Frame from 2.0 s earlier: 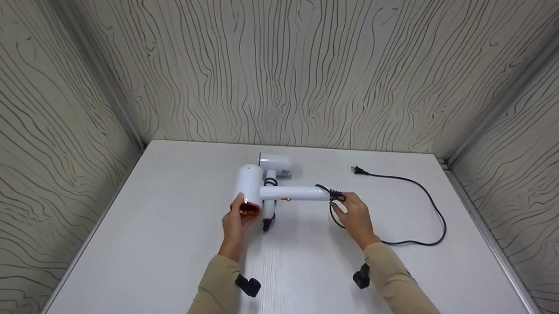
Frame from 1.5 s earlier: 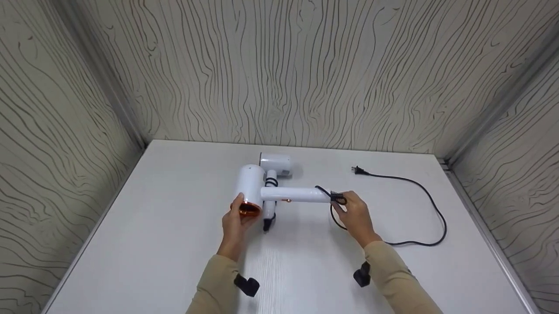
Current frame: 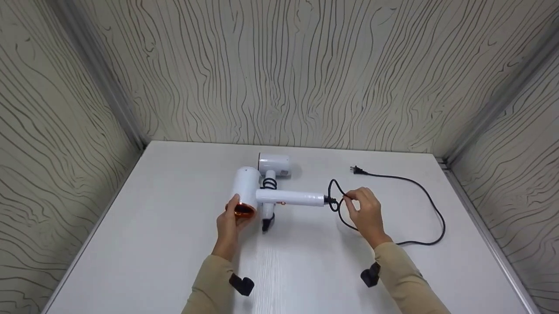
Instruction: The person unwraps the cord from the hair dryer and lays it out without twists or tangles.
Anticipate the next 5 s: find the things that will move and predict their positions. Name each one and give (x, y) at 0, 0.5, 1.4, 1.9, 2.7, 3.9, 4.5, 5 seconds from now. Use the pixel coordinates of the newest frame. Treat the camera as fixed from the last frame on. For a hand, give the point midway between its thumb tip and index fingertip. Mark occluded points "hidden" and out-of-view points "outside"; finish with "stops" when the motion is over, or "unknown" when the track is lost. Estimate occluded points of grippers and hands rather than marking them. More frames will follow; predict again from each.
white hair dryer with black cord: (262, 195) (255, 192) (245, 190) (245, 192) (266, 201) (306, 218) (313, 220) (312, 221)
left hand: (245, 207) (238, 204) (228, 202) (229, 203) (250, 205) (293, 215) (300, 217) (301, 218)
right hand: (351, 204) (357, 207) (373, 212) (383, 211) (393, 213) (376, 225) (376, 222) (368, 225)

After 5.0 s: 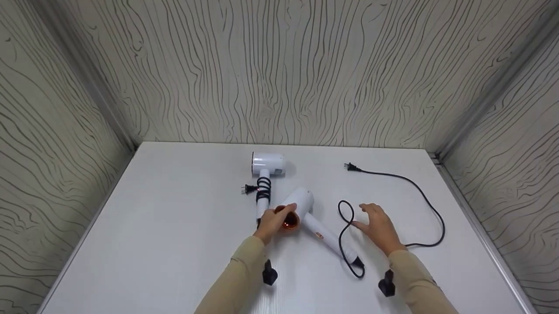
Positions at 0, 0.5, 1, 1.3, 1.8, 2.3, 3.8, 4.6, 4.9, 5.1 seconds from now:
white hair dryer with black cord: (307, 219) (308, 220) (307, 215) (309, 214) (307, 211) (307, 211) (307, 212) (307, 211) (307, 209) (309, 206)
left hand: (296, 217) (295, 216) (293, 209) (295, 208) (295, 206) (297, 207) (291, 233) (292, 240) stops
right hand: (363, 222) (371, 235) (395, 241) (399, 241) (403, 236) (390, 230) (333, 238) (329, 243) (330, 241) (329, 237)

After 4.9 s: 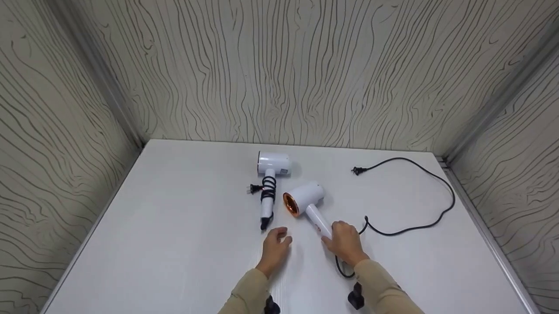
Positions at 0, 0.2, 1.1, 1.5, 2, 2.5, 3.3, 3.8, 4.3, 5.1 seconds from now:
white hair dryer with black cord: (312, 210) (314, 206) (325, 183) (326, 177) (326, 176) (326, 177) (327, 177) (327, 177) (326, 175) (324, 172)
right hand: (334, 242) (334, 238) (334, 213) (334, 205) (334, 206) (337, 213) (346, 237) (349, 258) (347, 246) (342, 246)

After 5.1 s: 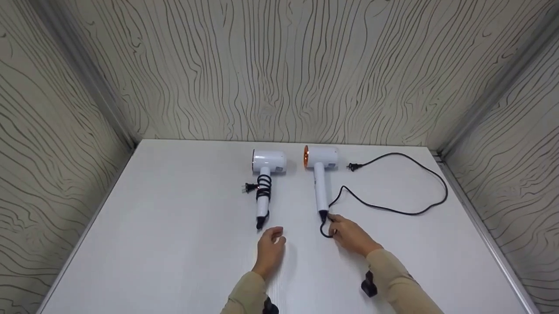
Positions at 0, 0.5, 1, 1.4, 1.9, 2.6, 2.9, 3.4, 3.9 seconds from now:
left hand: (290, 240) (291, 240) (290, 240) (291, 239) (271, 229) (240, 230) stops
right hand: (339, 243) (338, 239) (333, 227) (327, 226) (308, 224) (281, 222) (276, 218) (270, 215) (271, 221)

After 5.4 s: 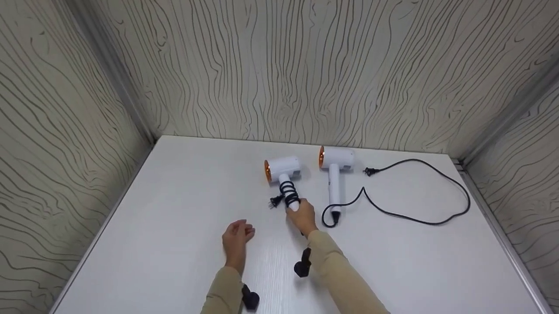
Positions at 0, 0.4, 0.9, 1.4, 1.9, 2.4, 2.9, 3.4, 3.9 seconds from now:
white hair dryer with black cord: (285, 179) (287, 178) (285, 176) (284, 180) (285, 186) (281, 190) (277, 192) (273, 199) (272, 202)
left hand: (253, 229) (253, 229) (253, 229) (252, 229) (248, 221) (247, 206) (249, 201) (255, 203) (257, 210)
right hand: (299, 213) (303, 213) (306, 210) (312, 210) (318, 211) (314, 213) (310, 213) (308, 218) (307, 222)

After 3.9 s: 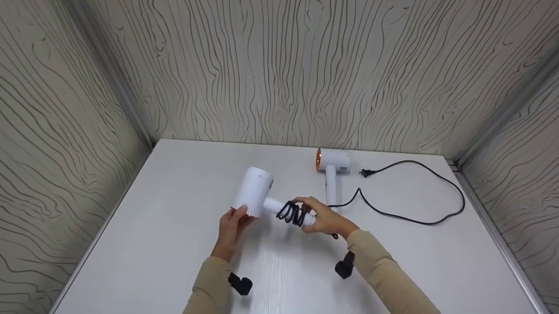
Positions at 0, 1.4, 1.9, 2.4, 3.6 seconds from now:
white hair dryer with black cord: (269, 203) (268, 210) (261, 199) (249, 186) (239, 180)
left hand: (254, 211) (253, 218) (247, 210) (235, 200) (218, 191)
right hand: (304, 223) (303, 206) (305, 207) (304, 224) (313, 219)

